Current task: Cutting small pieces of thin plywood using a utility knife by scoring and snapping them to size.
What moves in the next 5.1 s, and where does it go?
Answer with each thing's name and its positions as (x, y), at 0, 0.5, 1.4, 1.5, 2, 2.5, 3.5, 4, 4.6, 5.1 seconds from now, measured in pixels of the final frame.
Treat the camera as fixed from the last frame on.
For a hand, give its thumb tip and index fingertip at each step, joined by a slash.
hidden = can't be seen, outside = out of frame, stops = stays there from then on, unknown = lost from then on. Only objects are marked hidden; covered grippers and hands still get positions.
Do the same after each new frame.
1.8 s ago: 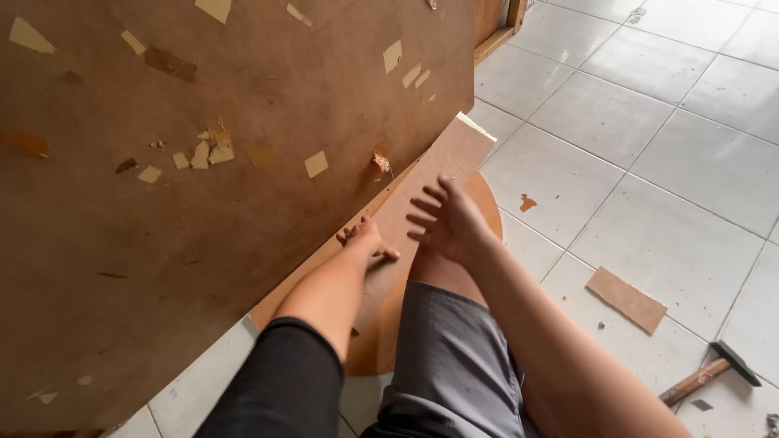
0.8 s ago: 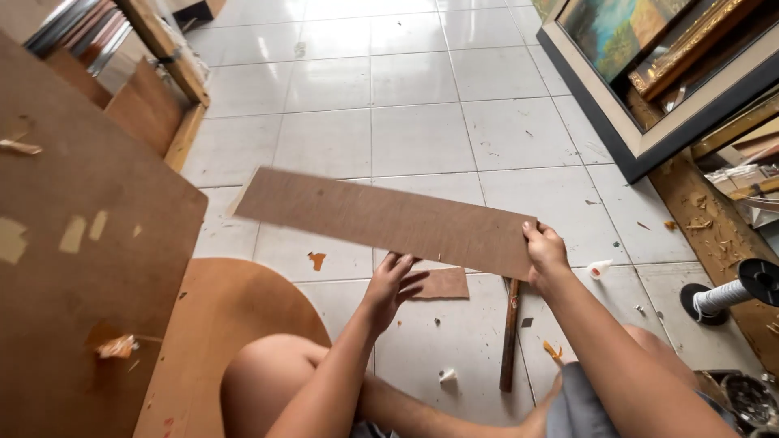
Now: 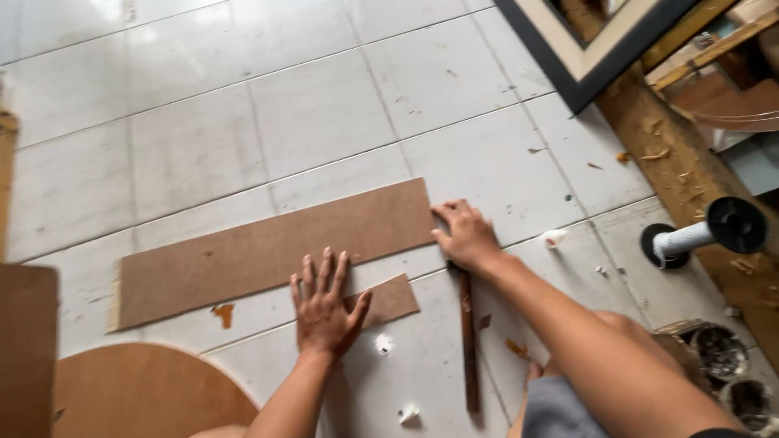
utility knife blade: hidden hidden hidden (619, 419) (598, 375) (537, 291) (434, 196) (393, 169) (392, 172) (404, 221)
left hand: (371, 294)/(346, 256) (372, 296)/(348, 256) (600, 419)/(605, 396) (598, 413)/(597, 389) outside/(633, 388) (519, 344)/(520, 297) (388, 237)/(382, 203) stops
right hand: (437, 232)/(433, 209) (509, 282)/(500, 268) (647, 433)/(634, 392) (642, 436)/(623, 390) (614, 411)/(616, 399) (559, 315)/(561, 309) (420, 190)/(425, 198) (390, 173)/(396, 177) (390, 175)/(393, 179) (400, 225)/(405, 231)

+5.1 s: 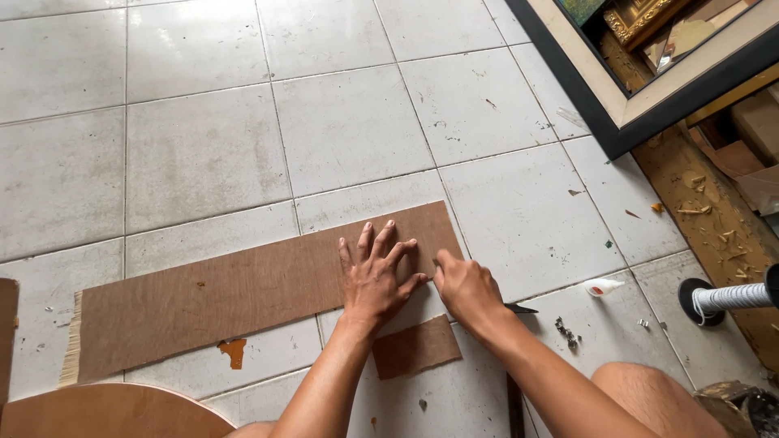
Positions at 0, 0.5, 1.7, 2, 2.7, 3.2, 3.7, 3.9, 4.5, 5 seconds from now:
utility knife blade: (436, 264) (459, 316) stops
left hand: (424, 278)/(412, 248) (408, 291)/(379, 217) (409, 293)/(400, 223) (458, 290)/(463, 251) outside outside outside outside outside outside
right hand: (440, 272)/(442, 277) (459, 258)/(471, 273) (477, 241)/(482, 225) (576, 284)/(567, 266) outside outside outside outside outside outside

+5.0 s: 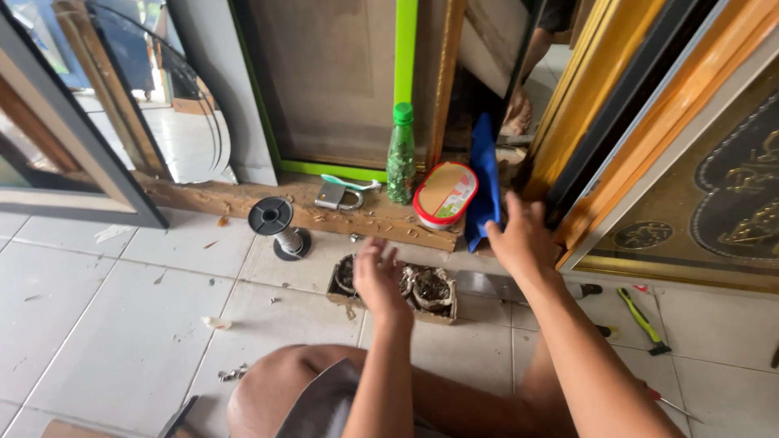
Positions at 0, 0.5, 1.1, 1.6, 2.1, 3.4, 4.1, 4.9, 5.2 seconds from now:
tray with three cups of nails: (394, 288) (389, 288) (393, 294) (398, 312) (348, 258) (369, 276) stops
left hand: (373, 248)/(373, 236) (288, 296)/(285, 303) (166, 377)/(179, 353) outside/(271, 422) (204, 343)/(198, 323) (384, 300)/(387, 285) (558, 362)/(562, 343) (493, 324)/(488, 289) outside
right hand: (488, 226)/(506, 200) (406, 315)/(387, 310) (419, 315)/(400, 323) (372, 437)/(378, 413) (351, 245)/(351, 247) (413, 294)/(402, 293) (612, 387)/(602, 367) outside/(503, 432) outside

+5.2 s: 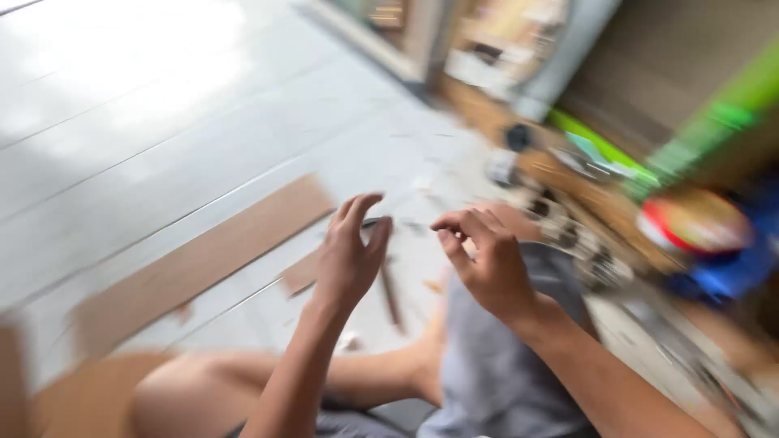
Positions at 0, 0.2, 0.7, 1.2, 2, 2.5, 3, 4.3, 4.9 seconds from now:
long plywood strip: (204, 265) (204, 265) (204, 265) (204, 265) (204, 265) (204, 265) (204, 265) (143, 239) (129, 227)
plywood offcut with a ragged edge: (301, 274) (301, 274) (301, 274) (301, 274) (322, 249) (321, 239) (311, 244) stops
small rectangular plywood piece: hidden hidden hidden hidden hidden hidden hidden (312, 160) (277, 179)
left hand: (388, 224)/(382, 196) outside outside outside (310, 250)/(306, 231) (299, 218)/(303, 217) (280, 204)/(255, 168) (257, 196)/(233, 162) (282, 196)/(266, 168)
right hand: (435, 231)/(431, 226) (210, 343)/(204, 336) outside outside (360, 199)/(360, 197) (336, 195)/(337, 198) (299, 167)/(309, 155) (312, 156)/(321, 156) (319, 202)/(318, 190)

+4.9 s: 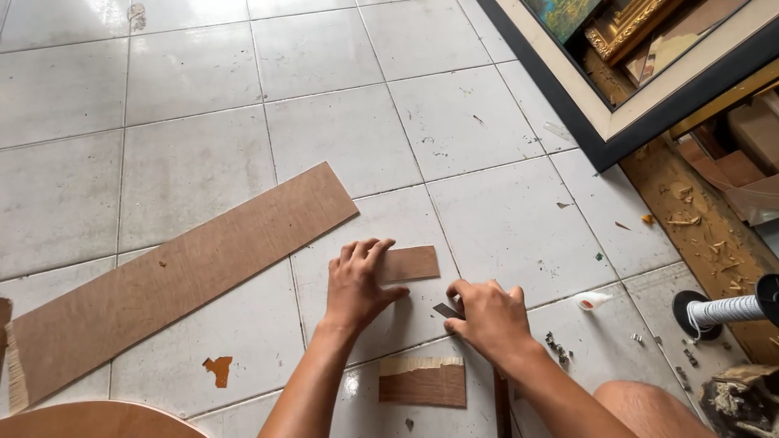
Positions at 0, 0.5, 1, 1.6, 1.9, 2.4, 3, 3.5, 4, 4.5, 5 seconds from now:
utility knife blade: (447, 311) (441, 280) (425, 246) (416, 248) (416, 252) (429, 300) (420, 313) stops
small rectangular plywood piece: (404, 264) (417, 261) (406, 264) (405, 263) (407, 265) (417, 259) (417, 286) (409, 261) (392, 256) (407, 280) (396, 266)
small square plywood piece: hidden hidden hidden hidden hidden hidden hidden (437, 257) (477, 255) stops
left hand: (403, 292)/(394, 243) (403, 282)/(404, 263) (404, 284)/(405, 266) (406, 277)/(404, 270) (406, 276)/(400, 273) (405, 275)/(401, 269) (414, 280)/(417, 277) (409, 257)/(410, 250) (396, 248)/(389, 233) (416, 274)/(409, 264) (402, 260)/(394, 254)
right hand: (453, 320)/(452, 297) (449, 290)/(450, 290) (430, 256)/(433, 258) (423, 247)/(427, 255) (420, 249)/(423, 257) (433, 306)/(436, 305) (444, 274)/(435, 272) (432, 258)/(433, 250) (476, 255)/(492, 235) (420, 273)/(433, 296) (503, 220)/(510, 249)

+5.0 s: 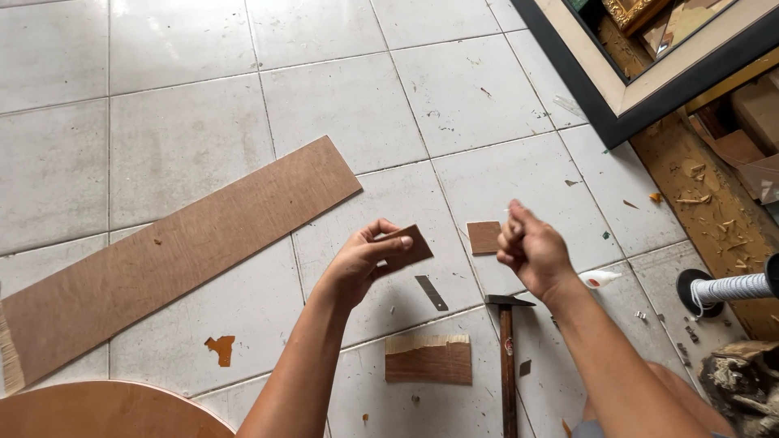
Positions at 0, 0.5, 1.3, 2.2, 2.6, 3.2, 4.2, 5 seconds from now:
utility knife blade: (431, 292) (429, 288) (455, 243) (430, 228) (430, 238) (443, 298) (443, 298) (442, 255)
small rectangular plywood piece: (405, 248) (407, 223) (419, 247) (416, 245) (416, 245) (414, 248) (409, 246) (422, 244)
left hand: (412, 242)/(403, 236) (405, 229)/(392, 224) (416, 267)/(415, 244) (417, 262)/(414, 250) (416, 259)/(410, 252) (415, 269)/(404, 231) (407, 245)/(405, 232) (407, 254)/(413, 256)
right hand: (517, 204)/(524, 233) (445, 304)/(443, 282) (455, 251)/(455, 253) (438, 229)/(438, 234) (435, 239)/(435, 246) (457, 278)/(465, 283) (486, 236)/(511, 214) (446, 269)/(451, 269)

